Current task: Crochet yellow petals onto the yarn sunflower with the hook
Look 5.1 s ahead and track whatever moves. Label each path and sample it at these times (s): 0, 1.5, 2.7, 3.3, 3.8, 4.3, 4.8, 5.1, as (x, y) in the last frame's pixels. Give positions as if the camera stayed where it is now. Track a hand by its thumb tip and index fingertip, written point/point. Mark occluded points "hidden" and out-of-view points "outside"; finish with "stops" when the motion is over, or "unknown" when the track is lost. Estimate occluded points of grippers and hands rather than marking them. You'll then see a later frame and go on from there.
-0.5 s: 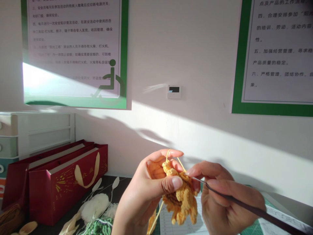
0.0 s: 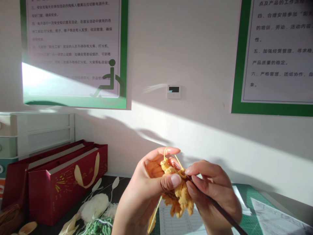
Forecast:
purple crochet hook: (215, 205) (203, 165) (215, 169) (223, 172) (220, 169) (213, 206) (220, 179) (215, 162)
yellow crocheted sunflower: (177, 189) (175, 176) (180, 175) (185, 178) (183, 174) (179, 175) (180, 186) (179, 192)
left hand: (183, 178)/(177, 152) (183, 166)/(176, 152) (186, 164)/(175, 149) (188, 161)/(178, 148) (196, 164)/(184, 146) (195, 164)/(180, 147) (188, 175)/(179, 149) (187, 183)/(181, 156)
right hand: (188, 186)/(192, 180) (190, 161)/(191, 164) (194, 161)/(193, 162) (198, 163)/(198, 163) (200, 162)/(200, 162) (189, 175)/(190, 175) (201, 173)/(201, 173) (211, 160)/(207, 167)

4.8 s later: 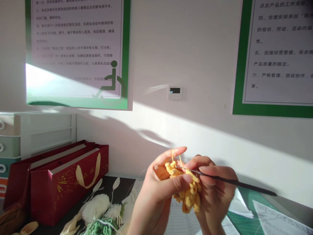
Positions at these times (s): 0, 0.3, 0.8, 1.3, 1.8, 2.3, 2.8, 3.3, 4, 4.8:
purple crochet hook: (225, 180) (219, 164) (207, 161) (224, 159) (235, 163) (245, 167) (257, 174) (262, 192) (230, 207) (252, 173)
yellow crocheted sunflower: (186, 187) (185, 193) (182, 177) (191, 179) (193, 181) (194, 180) (194, 179) (193, 179) (191, 179) (194, 179)
left hand: (193, 176)/(183, 150) (193, 184)/(185, 157) (196, 170)/(186, 153) (200, 188)/(189, 157) (203, 192)/(191, 159) (202, 190)/(191, 159) (202, 189)/(192, 159) (201, 187)/(190, 158) (211, 191)/(192, 154) (203, 180)/(190, 152)
right hand: (206, 174)/(207, 174) (216, 162)/(212, 168) (196, 160)/(193, 163) (211, 160)/(208, 162) (221, 163)/(216, 164) (228, 167)/(222, 168) (230, 172)/(229, 169) (225, 179)/(224, 177) (205, 186)/(210, 188) (231, 169)/(226, 171)

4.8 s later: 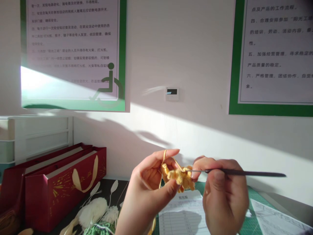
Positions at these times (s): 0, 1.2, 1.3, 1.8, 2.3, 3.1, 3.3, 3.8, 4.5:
purple crochet hook: (232, 172) (214, 168) (214, 165) (214, 163) (216, 174) (220, 168) (220, 170) (234, 206) (235, 200)
yellow crocheted sunflower: (179, 179) (179, 193) (179, 195) (179, 207) (177, 179) (174, 180) (175, 185) (182, 184) (192, 180)
left hand: (187, 180)/(178, 153) (183, 179)/(177, 152) (184, 182)/(178, 153) (191, 196)/(189, 185) (194, 185)/(178, 154) (184, 187)/(171, 153) (183, 189)/(171, 155) (195, 186)/(178, 157) (210, 184)/(184, 149)
right hand: (215, 169)/(210, 171) (204, 169)/(199, 173) (207, 166)/(200, 172) (210, 163)/(203, 175) (196, 168)/(194, 170) (204, 167)/(201, 165) (211, 172)/(205, 170) (208, 190)/(210, 190) (209, 182)/(212, 181)

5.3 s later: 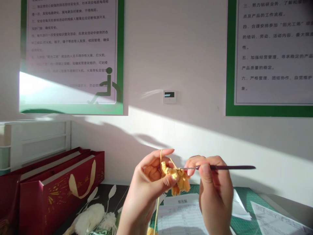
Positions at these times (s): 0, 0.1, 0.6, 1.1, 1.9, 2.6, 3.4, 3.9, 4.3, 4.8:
purple crochet hook: (218, 168) (208, 163) (200, 166) (202, 186) (197, 168) (194, 169) (199, 167) (190, 163) (193, 165) (181, 155)
yellow crocheted sunflower: (177, 180) (177, 180) (172, 181) (166, 184) (170, 198) (168, 178) (172, 183) (169, 183) (172, 185) (167, 178)
left hand: (183, 176)/(172, 152) (182, 179)/(172, 154) (173, 169)/(171, 151) (168, 165)/(164, 153) (173, 189)/(169, 152) (180, 177)/(168, 151) (164, 161)/(167, 152) (166, 167)/(161, 154) (169, 167)/(164, 155) (161, 162)/(155, 151)
right hand: (203, 164)/(197, 171) (200, 159)/(196, 171) (191, 161)/(191, 170) (183, 175)/(182, 177) (194, 168)/(190, 175) (182, 164)/(182, 169) (182, 162)/(180, 167) (172, 166)/(173, 167) (174, 169)/(173, 170) (175, 167)/(177, 169)

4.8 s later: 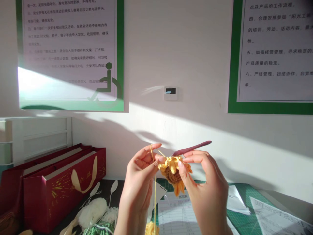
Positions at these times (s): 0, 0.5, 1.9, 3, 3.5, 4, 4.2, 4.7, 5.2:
purple crochet hook: (188, 149) (189, 150) (189, 151) (168, 137) (166, 137) (170, 139) (171, 139) (178, 142) (181, 144)
yellow crocheted sunflower: (174, 173) (176, 174) (173, 172) (163, 160) (162, 158) (162, 162) (161, 161) (162, 165) (161, 165)
left hand: (168, 156)/(161, 146) (171, 157)/(163, 146) (168, 157)/(163, 147) (153, 152)/(144, 143) (152, 153)/(144, 143) (154, 151)/(146, 142) (154, 151)/(146, 142) (160, 151)/(151, 143) (160, 152)/(152, 143)
right hand: (183, 162)/(185, 163) (175, 165)/(173, 170) (171, 168)/(167, 170) (175, 164)/(175, 153) (171, 166)/(161, 165) (163, 167)/(163, 170) (165, 165)/(162, 167) (163, 165)/(162, 164) (162, 168)/(164, 161)

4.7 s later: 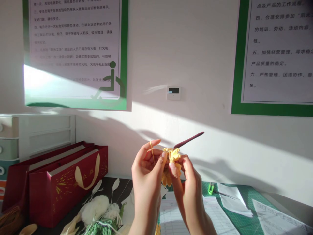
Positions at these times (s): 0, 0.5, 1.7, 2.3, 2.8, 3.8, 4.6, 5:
purple crochet hook: (186, 142) (190, 144) (196, 151) (203, 159) (205, 167) (212, 175) (208, 157) (212, 157)
yellow crocheted sunflower: (171, 165) (170, 165) (174, 172) (174, 176) (175, 179) (175, 185) (200, 180) (199, 175)
left hand: (169, 151)/(160, 142) (170, 151)/(161, 143) (174, 155)/(165, 145) (176, 156)/(168, 146) (179, 161)/(173, 150) (180, 162)/(174, 151) (211, 197)/(190, 149) (197, 190)/(200, 147)
right hand: (171, 164)/(170, 164) (171, 167)/(172, 160) (184, 156)/(176, 154) (182, 161)/(176, 155) (184, 163)/(181, 166) (186, 165)/(187, 171) (209, 153)/(202, 159) (211, 154)/(205, 162)

